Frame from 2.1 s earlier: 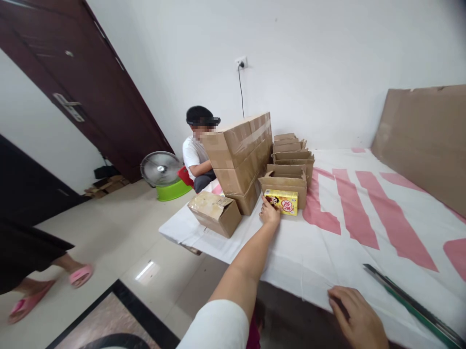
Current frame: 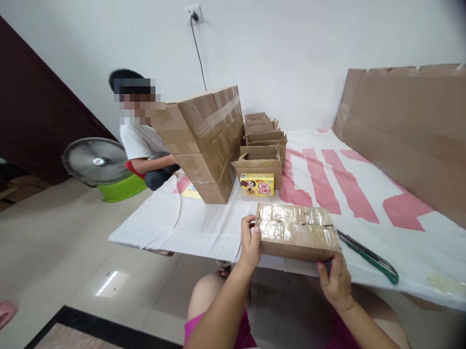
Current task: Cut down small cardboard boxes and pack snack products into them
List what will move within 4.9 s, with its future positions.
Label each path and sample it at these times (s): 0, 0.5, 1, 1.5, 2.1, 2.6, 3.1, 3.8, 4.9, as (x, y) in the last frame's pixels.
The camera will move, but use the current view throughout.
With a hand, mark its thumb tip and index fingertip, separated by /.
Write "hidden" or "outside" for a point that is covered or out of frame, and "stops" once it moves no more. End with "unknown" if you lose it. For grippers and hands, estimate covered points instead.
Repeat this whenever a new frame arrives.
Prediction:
green utility knife: (368, 256) (368, 256) (368, 256) (365, 252) (292, 214) (293, 217) (300, 220) (301, 220) (305, 223)
right hand: (320, 262)/(325, 248) (320, 262)/(325, 250) (324, 262)/(326, 247) (360, 250)/(361, 243) (308, 217)/(289, 210) (308, 221)/(290, 217) (318, 224)/(298, 218) (320, 223)/(300, 218) (326, 226)/(306, 221)

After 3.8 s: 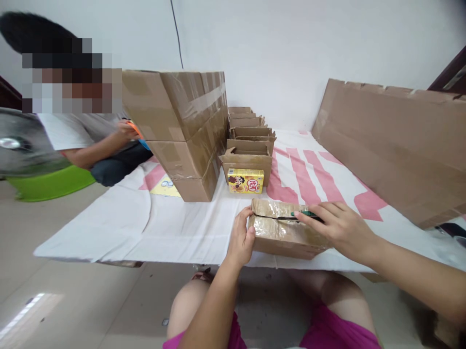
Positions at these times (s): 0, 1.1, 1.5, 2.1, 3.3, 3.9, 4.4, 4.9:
small taped cardboard box: (288, 230) (290, 230) (289, 228) (290, 228) (288, 231) (293, 236) (277, 223) (277, 222)
green utility knife: (307, 216) (312, 219) (347, 217) (342, 239) (336, 251) stops
red snack packet: hidden hidden hidden hidden (283, 228) (282, 225) (338, 178) (323, 209)
left hand: (252, 227)/(253, 212) (253, 225)/(254, 213) (252, 225)/(253, 212) (258, 232)/(254, 216) (268, 257)/(249, 207) (267, 259)/(249, 207) (253, 229)/(241, 204) (253, 230)/(241, 204)
right hand: (319, 219)/(299, 214) (323, 221)/(304, 217) (359, 221)/(336, 216) (338, 242)/(332, 231) (295, 230)/(291, 227) (308, 219)/(301, 220) (361, 188)/(358, 189) (328, 214)/(329, 215)

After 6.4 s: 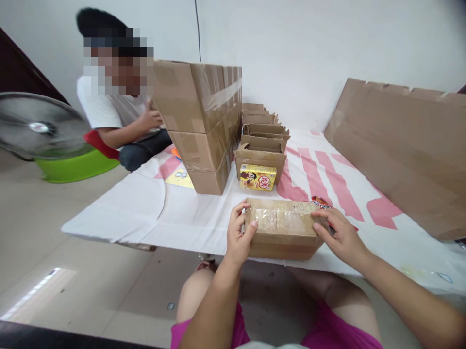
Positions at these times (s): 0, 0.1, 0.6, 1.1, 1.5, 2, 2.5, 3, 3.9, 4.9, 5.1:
small taped cardboard box: (284, 229) (284, 229) (286, 228) (292, 226) (298, 226) (299, 226) (300, 224) stops
green utility knife: hidden hidden hidden hidden (356, 248) (362, 251) (385, 261) (318, 257) (309, 249) (302, 247) (301, 246)
left hand: (255, 220)/(255, 224) (255, 220)/(256, 224) (255, 221)/(260, 220) (252, 226)/(262, 212) (269, 233)/(269, 214) (268, 230)/(270, 216) (270, 230)/(272, 216) (270, 230)/(272, 215) (272, 229)/(274, 214) stops
right hand: (316, 224)/(312, 216) (317, 224)/(313, 217) (319, 224)/(315, 216) (338, 224)/(334, 217) (358, 250)/(359, 237) (369, 258)/(367, 249) (382, 262)/(391, 280) (327, 268)/(316, 245) (321, 261)/(310, 242) (312, 259)/(303, 240) (310, 259)/(301, 237)

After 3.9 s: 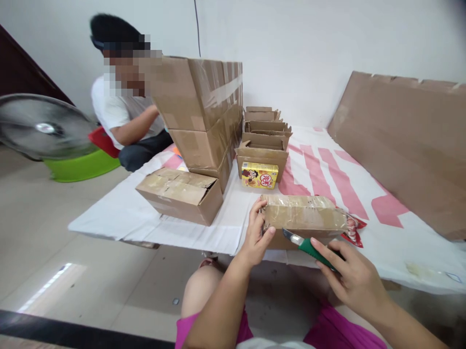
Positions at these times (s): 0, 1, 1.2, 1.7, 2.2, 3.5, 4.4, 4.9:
green utility knife: (312, 249) (304, 247) (303, 246) (306, 250) (299, 246) (299, 252) (354, 240) (380, 228)
left hand: (274, 228)/(276, 213) (275, 229)/(277, 214) (274, 230)/(277, 216) (276, 229)/(278, 222) (278, 230)/(280, 222) (271, 227)/(279, 224) (274, 233)/(282, 228) (268, 234)/(276, 243)
right hand: (324, 260)/(312, 241) (315, 259)/(306, 238) (313, 258)/(304, 236) (313, 264)/(307, 239) (301, 259)/(299, 235) (302, 265)/(297, 237) (331, 252)/(334, 224) (362, 237)/(365, 222)

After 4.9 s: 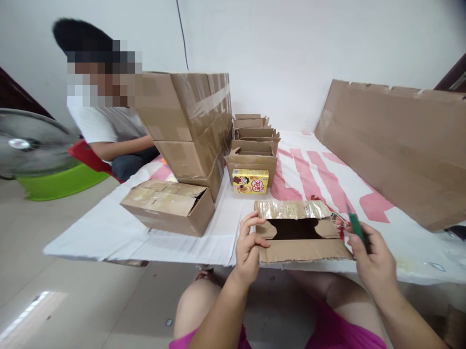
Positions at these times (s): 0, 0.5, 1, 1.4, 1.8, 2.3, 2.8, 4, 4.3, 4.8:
green utility knife: (356, 228) (352, 224) (354, 226) (353, 249) (353, 249) (353, 249) (353, 249) (353, 249) (353, 249) (355, 233)
left hand: (259, 241)/(268, 249) (270, 240)/(273, 238) (268, 239)/(272, 225) (269, 238)/(273, 229) (269, 239)/(273, 230) (268, 239)/(272, 231) stops
right hand: (350, 235)/(352, 221) (346, 230)/(350, 221) (353, 227)/(359, 225) (349, 215)/(345, 211) (295, 218)/(292, 216) (292, 209)/(289, 214) (289, 200)/(289, 204) (404, 264)/(399, 270) (392, 245)/(392, 250) (368, 242)/(365, 229)

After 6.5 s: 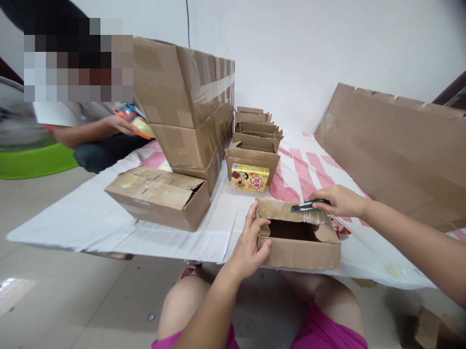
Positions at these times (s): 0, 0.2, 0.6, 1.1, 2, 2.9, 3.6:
small taped cardboard box: (299, 236) (298, 234) (298, 233) (299, 234) (299, 234) (299, 235) (312, 249)
green utility knife: (315, 205) (305, 214) (313, 202) (317, 210) (358, 243) hidden hidden
left hand: (270, 239)/(271, 225) (270, 239)/(272, 226) (270, 240)/(271, 227) (270, 238)/(272, 226) (271, 238)/(272, 227) (272, 238)/(272, 227) (281, 245)/(282, 231)
right hand: (313, 204)/(310, 205) (304, 212)/(302, 212) (315, 199)/(315, 200) (316, 208)/(315, 209) (349, 222)/(351, 227) (298, 217)/(299, 222) (329, 232)/(331, 237)

